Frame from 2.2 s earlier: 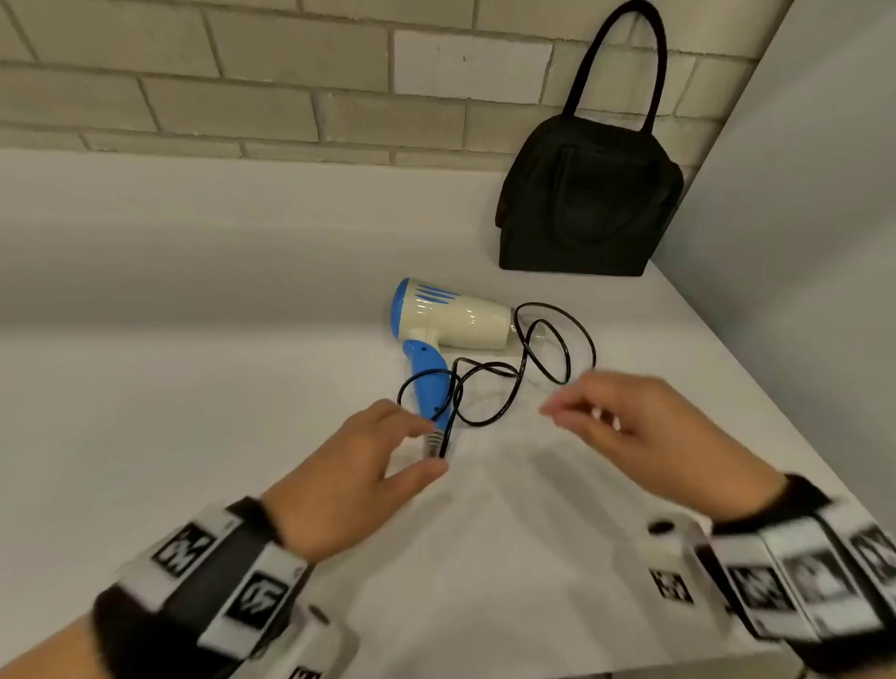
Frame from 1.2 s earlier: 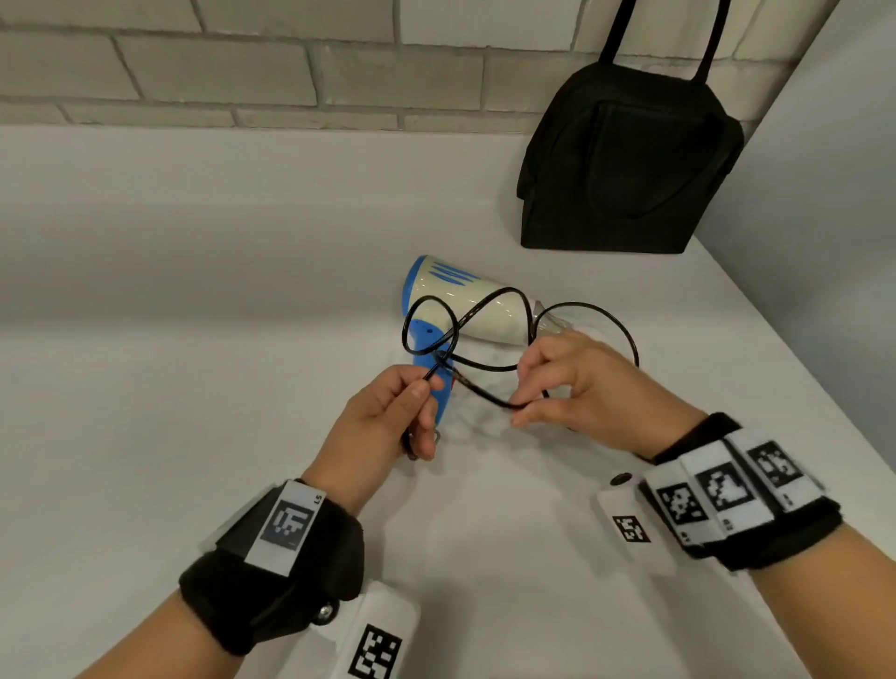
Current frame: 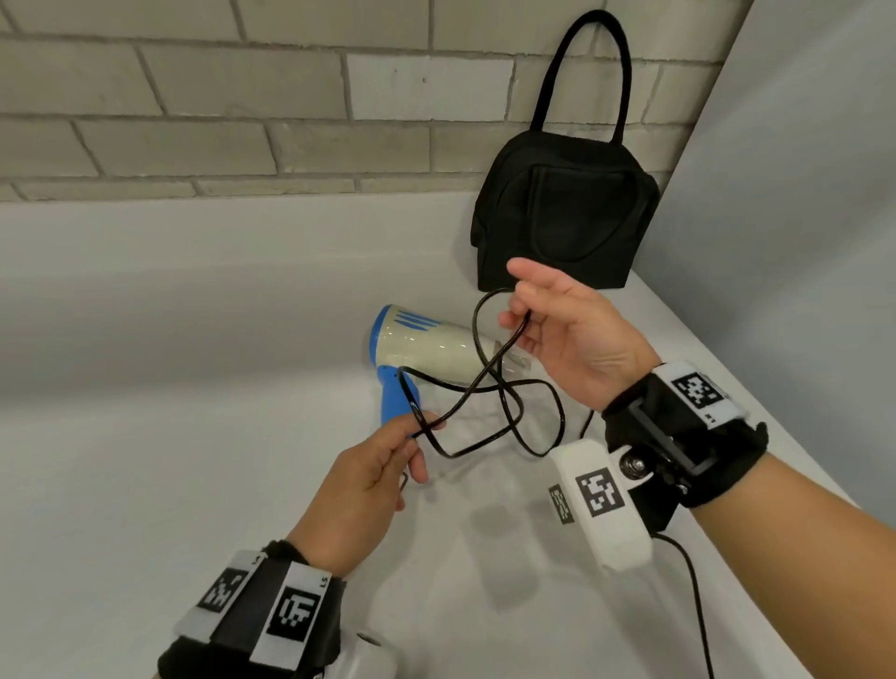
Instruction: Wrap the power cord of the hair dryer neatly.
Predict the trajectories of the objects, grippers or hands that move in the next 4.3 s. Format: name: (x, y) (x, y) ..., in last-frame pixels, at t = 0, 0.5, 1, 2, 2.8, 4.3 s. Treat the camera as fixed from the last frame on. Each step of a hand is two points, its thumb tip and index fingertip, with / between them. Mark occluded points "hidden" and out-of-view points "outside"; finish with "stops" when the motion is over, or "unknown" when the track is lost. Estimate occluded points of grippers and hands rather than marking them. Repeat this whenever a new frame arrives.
cream and blue hair dryer: (424, 349) (424, 345) (420, 345) (378, 390) (367, 347) (392, 382)
black power cord with plug: (487, 385) (500, 377) (459, 407) (503, 302) (371, 367) (455, 418)
left hand: (405, 435)/(446, 420) (391, 425)/(422, 374) (391, 419)/(436, 360) (183, 432)/(212, 420) (341, 435)/(357, 429) (471, 435)/(441, 458)
right hand: (514, 284)/(508, 259) (579, 313)/(561, 268) (504, 471)/(465, 431) (759, 178)/(748, 219) (382, 378)/(382, 383) (443, 438)/(459, 431)

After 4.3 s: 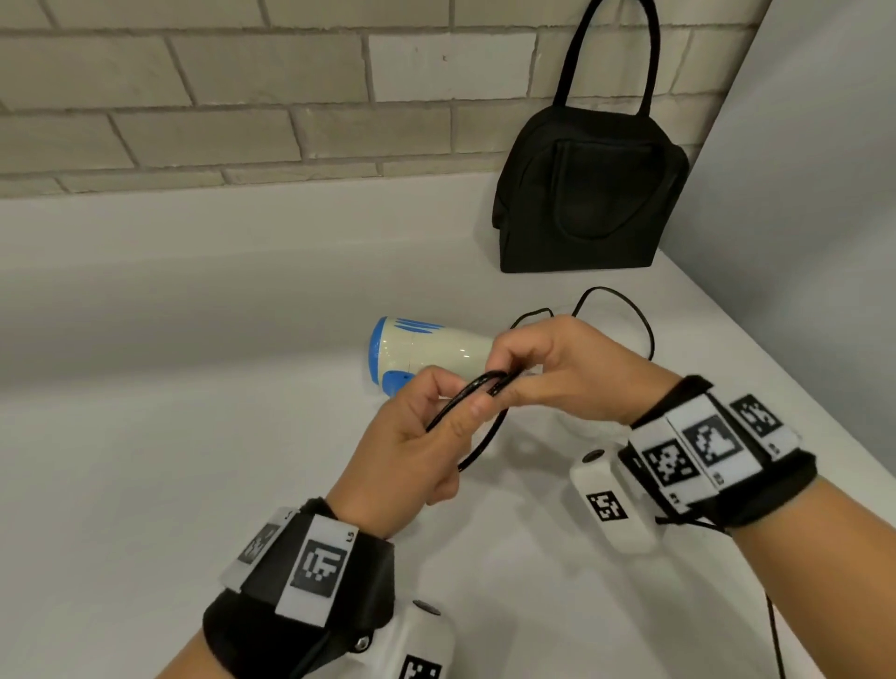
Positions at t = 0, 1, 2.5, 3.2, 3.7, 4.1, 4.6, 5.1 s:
black power cord with plug: (487, 385) (480, 336) (412, 322) (444, 418) (416, 337) (426, 330) (400, 341) (395, 311)
left hand: (503, 402)/(473, 424) (310, 343)/(335, 394) (420, 343)/(451, 388) (408, 338)/(418, 394) (419, 355)/(426, 416) (426, 350)/(416, 413) (351, 337)/(379, 390) (419, 324)/(445, 378)
right hand: (473, 408)/(489, 401) (591, 337)/(598, 355) (449, 449)/(436, 464) (494, 398)/(499, 392) (424, 296)/(403, 289) (425, 344)/(397, 321) (439, 381)/(422, 370) (474, 469)/(476, 474)

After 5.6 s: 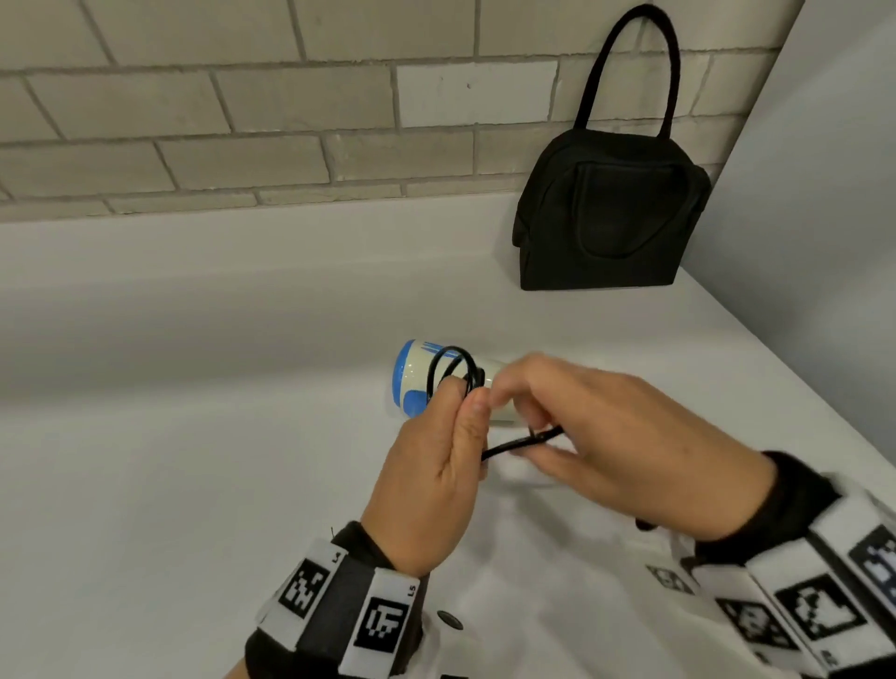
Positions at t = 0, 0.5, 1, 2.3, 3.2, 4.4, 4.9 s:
black power cord with plug: (462, 371) (499, 385) (441, 367) (497, 378) (432, 345) (505, 405) (499, 413)
left hand: (492, 396)/(492, 441) (513, 401)/(497, 448) (398, 347)/(422, 408) (525, 398)/(499, 434) (375, 325)/(402, 406) (507, 446)/(519, 471) (466, 459)/(486, 467)
right hand: (515, 453)/(482, 401) (490, 366)/(495, 356) (523, 403)/(512, 408) (500, 404)/(475, 337) (494, 427)/(493, 460) (452, 320)/(439, 307) (453, 320)/(450, 323)

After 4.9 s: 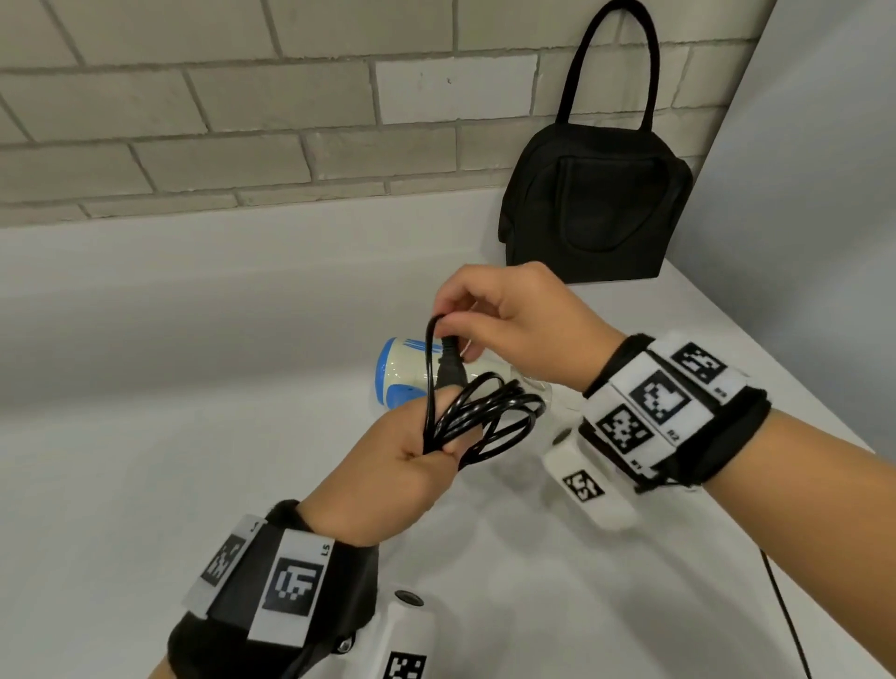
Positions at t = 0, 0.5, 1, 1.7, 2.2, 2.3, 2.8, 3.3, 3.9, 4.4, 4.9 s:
black power cord with plug: (482, 413) (478, 418) (463, 418) (436, 390) (457, 397) (442, 403) (492, 437) (476, 448) (474, 436) (491, 466) (467, 456)
left hand: (449, 460)/(468, 468) (431, 435)/(452, 398) (408, 428)/(463, 388) (414, 405)/(438, 373) (428, 420)/(455, 380) (430, 424)/(455, 374) (436, 433)/(496, 390) (436, 433)/(456, 381) (429, 430)/(432, 372) (483, 439)/(498, 359) (444, 411)/(445, 370)
right hand: (434, 320)/(432, 323) (479, 379)/(481, 360) (503, 349)/(480, 342) (456, 423)/(430, 407) (445, 489)/(408, 477) (464, 440)/(434, 426) (461, 311)/(461, 305) (451, 297)/(461, 336) (475, 300)/(480, 321) (434, 339)/(445, 370) (467, 428)/(460, 410)

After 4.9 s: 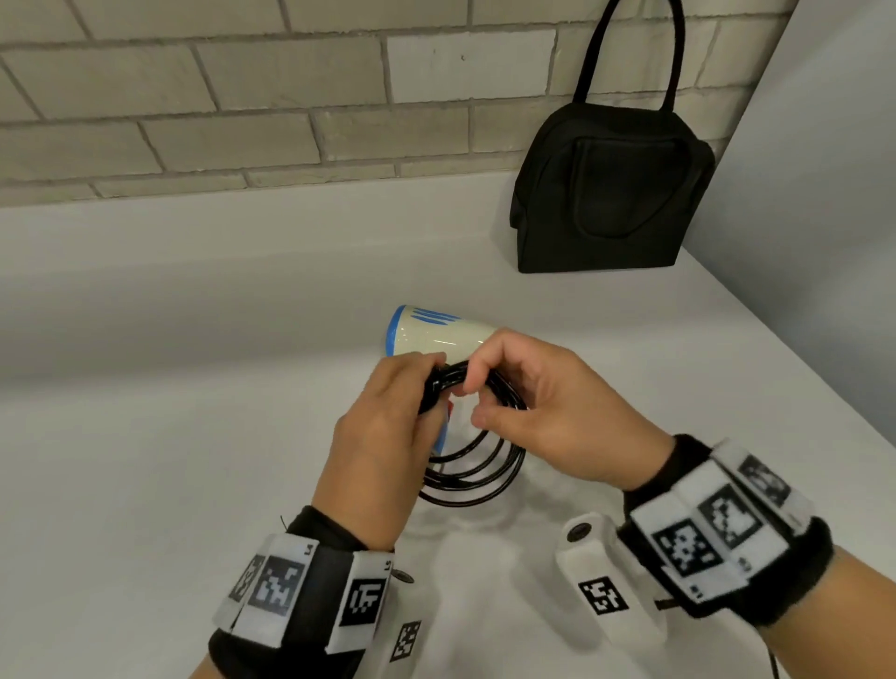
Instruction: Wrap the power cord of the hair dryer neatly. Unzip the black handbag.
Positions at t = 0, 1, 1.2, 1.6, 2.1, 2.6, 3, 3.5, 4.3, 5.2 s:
black power cord with plug: (473, 441) (473, 402) (474, 396) (483, 396) (471, 424) (464, 447) (484, 481) (465, 485) (436, 477) (422, 479)
left hand: (450, 395)/(452, 354) (473, 410)/(492, 365) (468, 391)/(491, 356) (469, 402)/(481, 357) (474, 438)/(471, 396) (427, 389)/(446, 367) (472, 451)/(466, 454) (501, 463)/(511, 381) (436, 442)/(441, 410) (329, 454)/(354, 426)
right hand: (473, 412)/(467, 394) (458, 401)/(423, 380) (452, 402)/(440, 386) (459, 402)/(449, 385) (461, 400)/(474, 430) (520, 474)/(549, 482) (584, 463)/(596, 482) (502, 437)/(509, 436) (482, 416)/(486, 419) (624, 321)/(614, 314)

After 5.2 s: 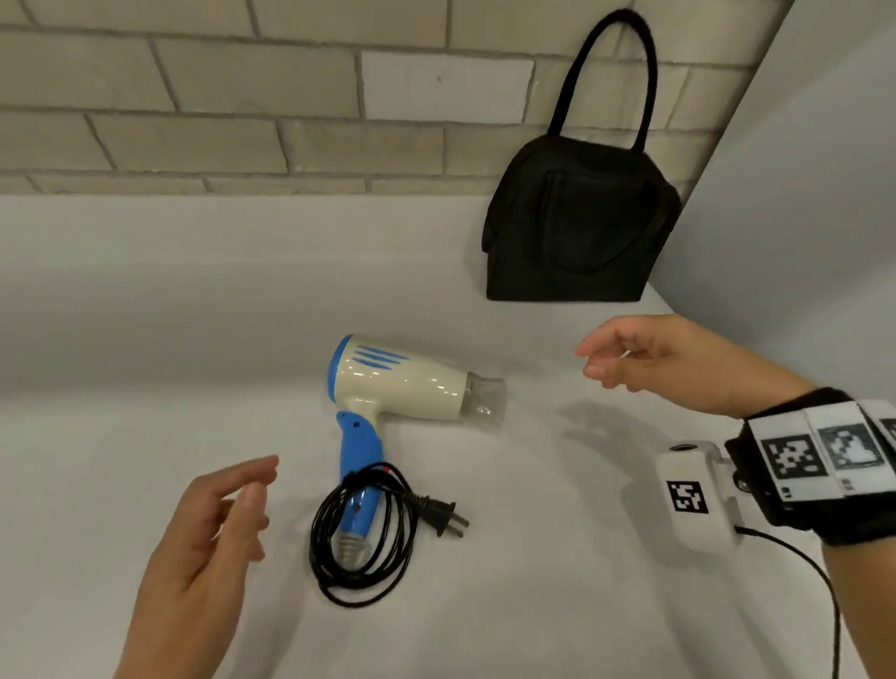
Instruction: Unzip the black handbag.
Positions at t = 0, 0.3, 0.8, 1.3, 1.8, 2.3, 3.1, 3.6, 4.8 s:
black handbag: (578, 221) (578, 221) (603, 288) (653, 419) (579, 519) (561, 462) (556, 460) (567, 449) (592, 449)

